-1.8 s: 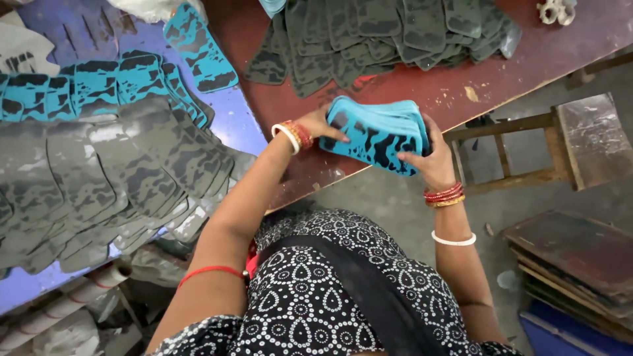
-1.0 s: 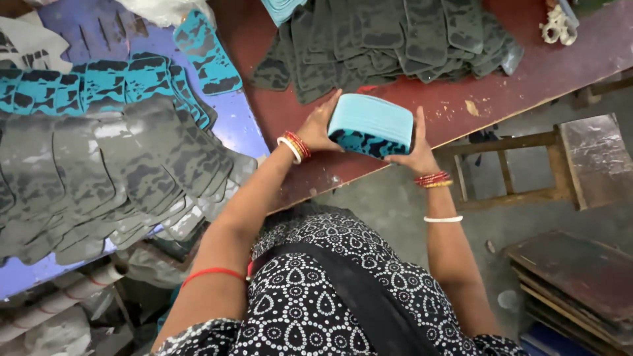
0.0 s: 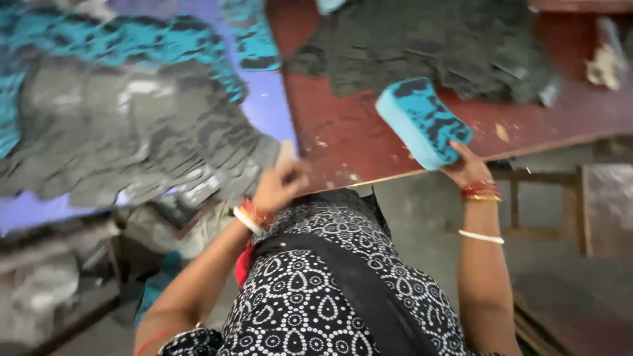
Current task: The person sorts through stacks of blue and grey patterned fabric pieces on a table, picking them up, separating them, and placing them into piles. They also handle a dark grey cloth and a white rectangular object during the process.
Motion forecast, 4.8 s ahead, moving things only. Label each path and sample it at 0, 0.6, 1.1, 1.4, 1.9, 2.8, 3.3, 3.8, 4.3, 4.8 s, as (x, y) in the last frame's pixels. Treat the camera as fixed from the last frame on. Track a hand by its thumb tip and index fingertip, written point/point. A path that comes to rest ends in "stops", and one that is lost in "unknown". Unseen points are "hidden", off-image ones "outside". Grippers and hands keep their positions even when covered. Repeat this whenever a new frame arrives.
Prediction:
thick stack of blue camouflage pieces: (423, 123) (395, 125) stops
small bunch of blue camouflage pieces: hidden hidden (6, 110) (6, 110) outside outside outside stops
left hand: (306, 181)/(306, 171) (214, 306)/(206, 298) (165, 329)/(167, 329) (80, 300)/(58, 295) (149, 311)/(138, 306) outside outside outside outside outside
right hand: (453, 143)/(444, 132) (387, 80)/(394, 69) (157, 137)/(150, 134) (23, 162)/(17, 162) outside outside (28, 172)/outside outside outside outside

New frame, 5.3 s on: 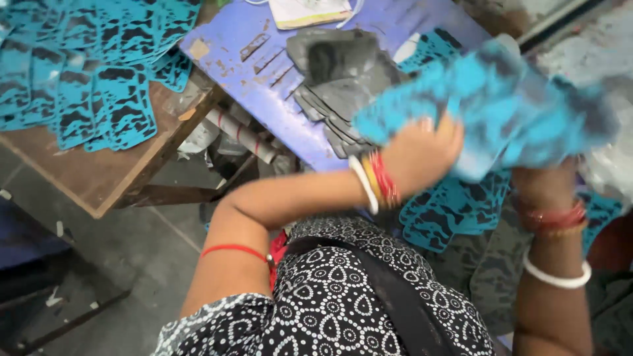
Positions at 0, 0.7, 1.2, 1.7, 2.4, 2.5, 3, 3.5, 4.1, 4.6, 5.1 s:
small bunch of blue camouflage pieces: (440, 109) (446, 175) hidden hidden hidden hidden hidden hidden hidden hidden hidden
small bunch of blue camouflage pieces: (549, 119) (463, 214) hidden hidden hidden hidden hidden hidden hidden hidden hidden
blue camouflage piece with white back: hidden hidden (467, 210) (513, 214) (483, 235) (537, 226) (515, 246) (531, 258) stops
blue camouflage piece with pale back: hidden hidden hidden hidden hidden hidden hidden (488, 191) (485, 176) (483, 179) (493, 183)
left hand: (440, 146)/(445, 132) (399, 194)/(392, 162) (407, 243)/(418, 219) (406, 245)/(422, 220) (404, 217)/(411, 213) (405, 218)/(412, 214) (418, 225)/(413, 216) (419, 214)/(414, 198) (455, 248)/(452, 226) (446, 242)/(445, 230) (439, 236)/(450, 229)
right hand: (514, 154)/(511, 142) (475, 224)/(474, 214) (438, 255)/(440, 235) (522, 220)/(521, 215) (489, 234)/(501, 215) (550, 228)/(573, 208) (531, 255)/(522, 237) (475, 257)/(473, 248) (490, 236)/(483, 230) (484, 245)/(486, 237) (481, 244)/(479, 234)

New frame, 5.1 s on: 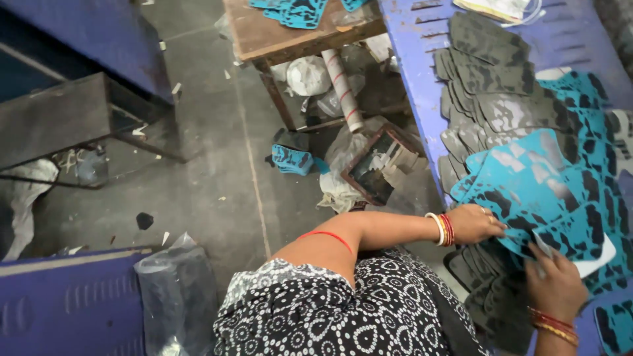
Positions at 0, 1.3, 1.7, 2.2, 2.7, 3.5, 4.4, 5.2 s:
blue camouflage piece with white back: (595, 257) (588, 273) (586, 289) (557, 254) (557, 254) hidden hidden hidden
blue camouflage piece with pale back: (569, 235) outside (556, 345) (551, 343) (564, 347) stops
small bunch of blue camouflage pieces: hidden hidden hidden hidden hidden (553, 193) (548, 196) (561, 179)
left hand: (491, 235)/(506, 235) (538, 281)/(544, 253) (549, 276)/(552, 267) (509, 344)/(525, 346) (486, 219)/(484, 202) (479, 196)/(482, 204) (461, 193)/(464, 193) (472, 195)/(473, 196)
right hand: (531, 260)/(535, 249) outside outside/(540, 354) outside (545, 291)/(561, 283) (510, 228)/(524, 213) (495, 231)/(497, 208) (494, 207)/(524, 193)

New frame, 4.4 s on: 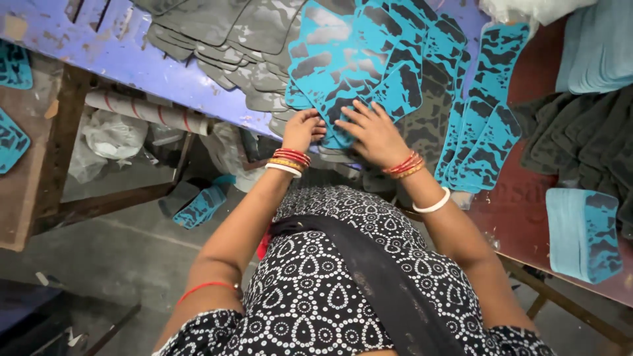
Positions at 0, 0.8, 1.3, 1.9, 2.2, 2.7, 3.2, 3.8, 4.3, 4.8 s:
small bunch of blue camouflage pieces: (356, 84) (348, 67) (367, 43) (410, 112) (502, 134) (485, 136) (485, 136) hidden hidden hidden
blue camouflage piece with pale back: hidden hidden hidden hidden (388, 98) (378, 100) (440, 46) (472, 139) stops
blue camouflage piece with pale back: hidden hidden hidden hidden hidden (359, 63) (359, 63) (362, 46) (346, 66) (335, 69)
blue camouflage piece with pale back: hidden hidden hidden hidden hidden (312, 64) (312, 57) (315, 57) (312, 47) (308, 40)
left hand: (315, 118)/(317, 112) (323, 111)/(324, 109) (321, 116)/(324, 108) (397, 150)/(394, 123) (361, 125)/(352, 101) (312, 107)/(311, 102) (300, 99)/(300, 93) (299, 86)/(292, 71) (305, 80)/(303, 73) (327, 94)/(325, 81)
right hand: (359, 138)/(342, 122) (339, 126)/(343, 93) (390, 85)/(378, 66) (422, 129)/(429, 113) (495, 141)/(509, 125) (347, 139)/(350, 115) (441, 66)/(437, 48) (359, 84)/(346, 64) (297, 106)/(291, 81) (336, 84)/(336, 66)

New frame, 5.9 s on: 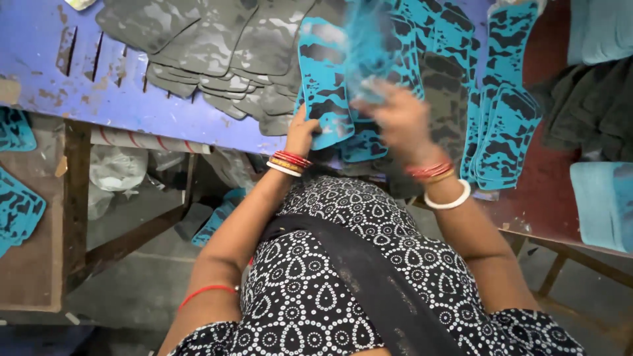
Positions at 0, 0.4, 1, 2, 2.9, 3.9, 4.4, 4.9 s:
blue camouflage piece with pale back: (368, 54) (426, 107) (506, 134) (506, 134) (506, 134) (506, 134) (506, 134) hidden
blue camouflage piece with pale back: (325, 83) (334, 77) (324, 86) (300, 106) (319, 119) (335, 120) (360, 101) (351, 101)
blue camouflage piece with pale back: hidden hidden (363, 72) (376, 87) (345, 113) (370, 101) (393, 117) (521, 142)
left hand: (317, 124)/(320, 104) (388, 148)/(394, 131) (314, 106)/(294, 91) (291, 122)/(288, 102) (312, 120)/(321, 112) (319, 115)/(328, 105) (366, 127)/(379, 121) (332, 94)/(323, 84)
right hand: (385, 113)/(367, 95) (487, 123)/(535, 98) (463, 161)/(459, 152) (403, 138)/(388, 125) (357, 157)/(346, 144) (405, 93)/(391, 88) (418, 164)/(407, 141) (489, 182)/(493, 162)

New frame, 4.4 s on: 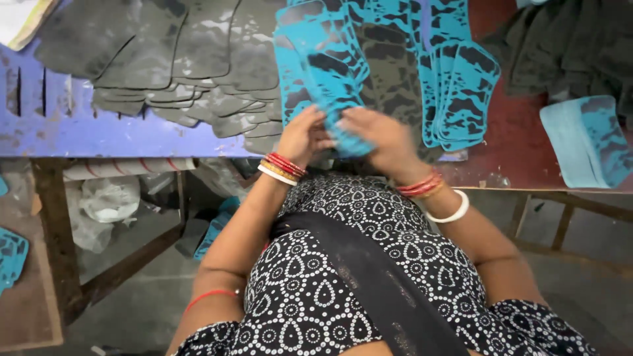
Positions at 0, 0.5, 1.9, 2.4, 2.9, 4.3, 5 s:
blue camouflage piece with pale back: (295, 84) (300, 88) (295, 113) (297, 119) (299, 114) (300, 116) (304, 89)
blue camouflage piece with pale back: (334, 94) (473, 96) (461, 101) stops
small bunch of blue camouflage pieces: hidden (327, 50) (392, 4) (316, 67) (380, 16) (398, 39) (359, 40)
left hand: (315, 109)/(329, 102) (285, 85)/(275, 76) (306, 116)/(295, 103) (304, 107)/(307, 103) (305, 113)/(306, 105) (301, 111)/(303, 100) (292, 108)/(294, 96)
right hand: (368, 137)/(351, 116) (453, 144)/(453, 123) (380, 74)/(359, 62) (327, 122)/(327, 103) (375, 79)/(354, 59) (390, 45)/(395, 42) (343, 55)/(343, 38)

